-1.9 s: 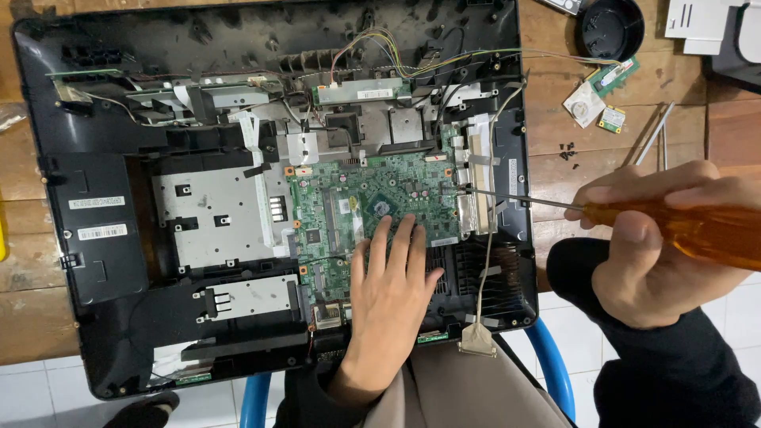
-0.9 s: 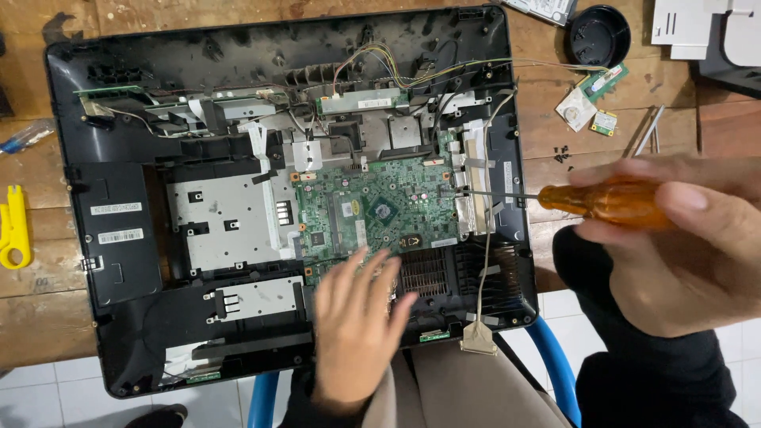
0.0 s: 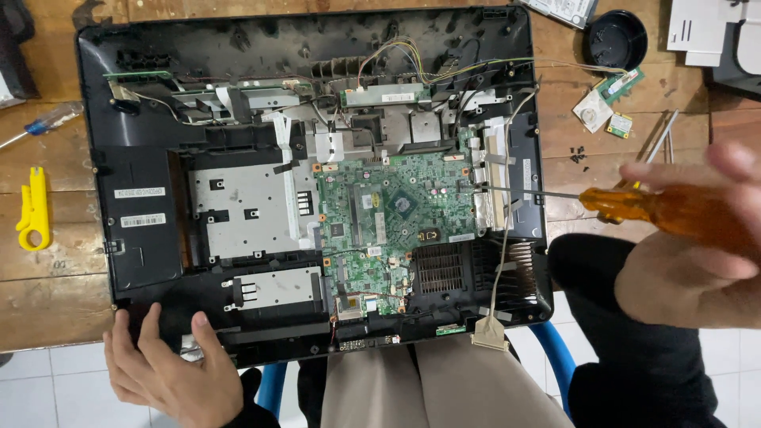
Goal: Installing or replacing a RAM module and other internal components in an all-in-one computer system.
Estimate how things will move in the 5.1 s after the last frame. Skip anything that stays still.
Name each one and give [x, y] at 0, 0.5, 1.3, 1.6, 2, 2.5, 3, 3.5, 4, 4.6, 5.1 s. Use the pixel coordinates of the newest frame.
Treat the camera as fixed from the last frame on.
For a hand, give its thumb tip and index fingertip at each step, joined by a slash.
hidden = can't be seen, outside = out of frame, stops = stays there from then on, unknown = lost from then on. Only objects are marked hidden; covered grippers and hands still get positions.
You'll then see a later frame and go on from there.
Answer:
orange-handled screwdriver: [618, 203] [611, 194] [596, 211] [605, 199] [595, 208] [606, 203] [599, 205] [594, 209] [582, 220] [603, 222] [603, 228]
left hand: [192, 312]/[156, 310] [195, 308]/[165, 306] [193, 313]/[177, 310] stops
right hand: [731, 280]/[753, 193] [710, 220]/[717, 176] [638, 234]/[702, 194] [703, 195]/[683, 161] [678, 238]/[692, 199] [690, 225]/[688, 183] [698, 213]/[661, 153] [639, 255]/[660, 198] [672, 260]/[654, 227] [697, 298]/[699, 223] [690, 283]/[720, 216]

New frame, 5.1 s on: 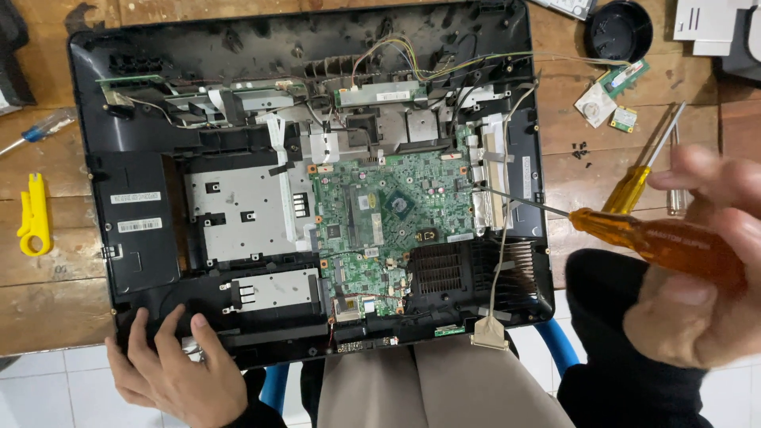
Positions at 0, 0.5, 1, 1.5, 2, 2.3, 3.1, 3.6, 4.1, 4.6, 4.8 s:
orange-handled screwdriver: [604, 227] [591, 228] [578, 229] [591, 216] [599, 244] [588, 240] [641, 244] [658, 245] [601, 244] [600, 240] [606, 244]
left hand: [193, 314]/[179, 314] [192, 314]/[177, 313] [191, 315]/[177, 316] [189, 315]/[176, 316] [189, 319]/[176, 318] [189, 318]/[175, 316] [185, 323]/[179, 321] [179, 330]/[173, 322] stops
right hand: [695, 284]/[727, 214] [702, 263]/[673, 211] [648, 300]/[653, 225] [696, 238]/[687, 216] [695, 271]/[699, 250] [660, 264]/[695, 258] unknown

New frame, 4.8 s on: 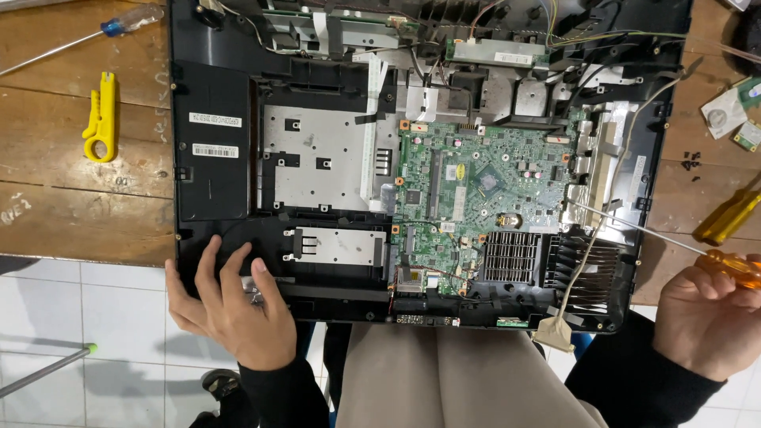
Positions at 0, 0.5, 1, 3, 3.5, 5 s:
orange-handled screwdriver: [709, 257] [706, 267] [629, 266] [736, 249] [667, 197] [666, 229]
small Wi-Fi card with white label: [749, 136] [749, 136] [749, 136] [749, 136] [749, 136] [487, 244]
left hand: [251, 257]/[247, 250] [253, 256]/[248, 248] [256, 256]/[249, 249] [258, 249]/[254, 245] [264, 274]/[254, 241] [393, 241]/[401, 222]
right hand: outside/[753, 267] outside/[755, 275] [746, 283]/[711, 264] [737, 280]/[743, 260] [651, 227]/[691, 212] [498, 255]/[501, 238]

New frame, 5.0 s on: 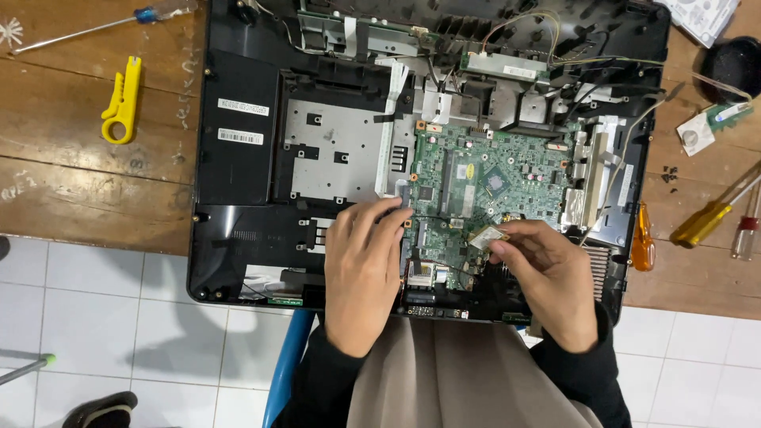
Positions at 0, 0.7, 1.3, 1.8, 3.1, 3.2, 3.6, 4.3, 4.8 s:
small Wi-Fi card with white label: [486, 238] [515, 307] [505, 314] [459, 238] [437, 231] [436, 232] [435, 231] [432, 229] [438, 224]
left hand: [399, 230]/[408, 212] [501, 295]/[508, 289] [497, 309]/[490, 319] [430, 265]/[409, 240] [427, 254]/[414, 232] [427, 254]/[414, 232] [426, 253]/[414, 233] [429, 253]/[416, 232] [436, 252]/[420, 230]
right hand: [496, 249]/[498, 233] [522, 312]/[533, 307] [521, 328]/[545, 310] [474, 236]/[475, 224] [450, 229]/[451, 221] [450, 229]/[451, 222] [447, 230]/[451, 222] [447, 229]/[449, 222] [462, 227]/[462, 224]

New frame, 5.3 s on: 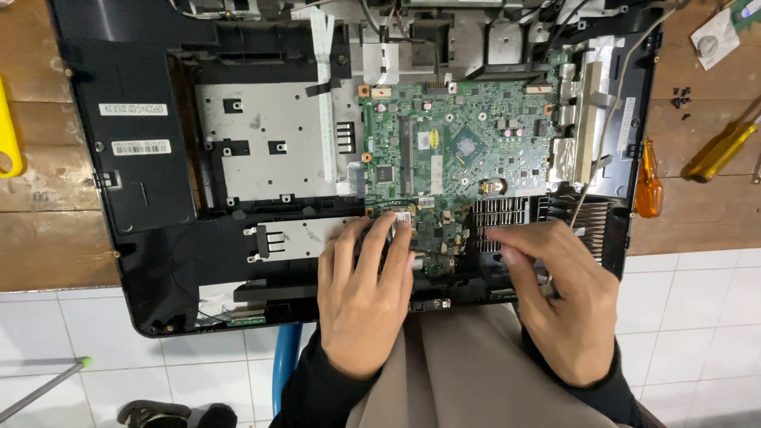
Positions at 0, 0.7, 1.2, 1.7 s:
left hand: [405, 249]/[406, 226] [394, 244]/[405, 226] [447, 337]/[394, 235] [411, 344]/[396, 232]
right hand: [507, 244]/[487, 234] [519, 244]/[501, 231] outside [675, 266]/[650, 245]

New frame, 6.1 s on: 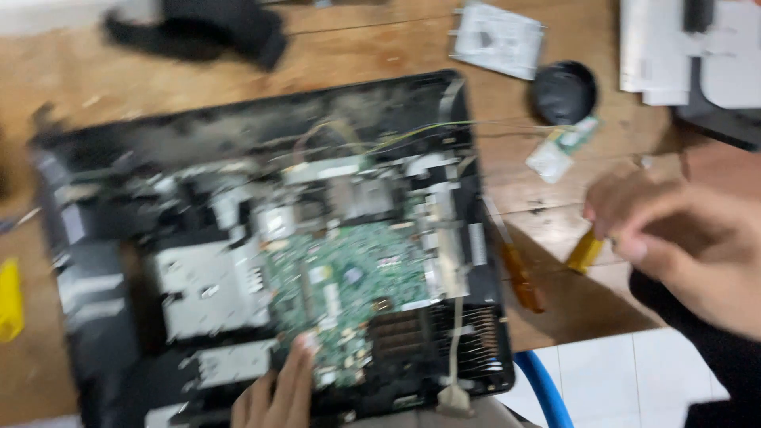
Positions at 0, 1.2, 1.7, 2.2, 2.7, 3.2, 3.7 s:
small Wi-Fi card with white label: [310, 342] [288, 358] [289, 354] [288, 353] [283, 356] [284, 357] [301, 350]
left hand: [291, 377]/[309, 347] [279, 390]/[288, 369] [279, 387]/[289, 365] [278, 386]/[289, 367] [272, 389]/[284, 366] [273, 391]/[283, 361] [293, 400]/[297, 364]
right hand: [627, 241]/[613, 235] [319, 350]/[318, 345] [314, 334]/[313, 334] [318, 331]/[325, 331] [316, 321]/[327, 333] [322, 320]/[323, 330] [730, 269]/[719, 254]

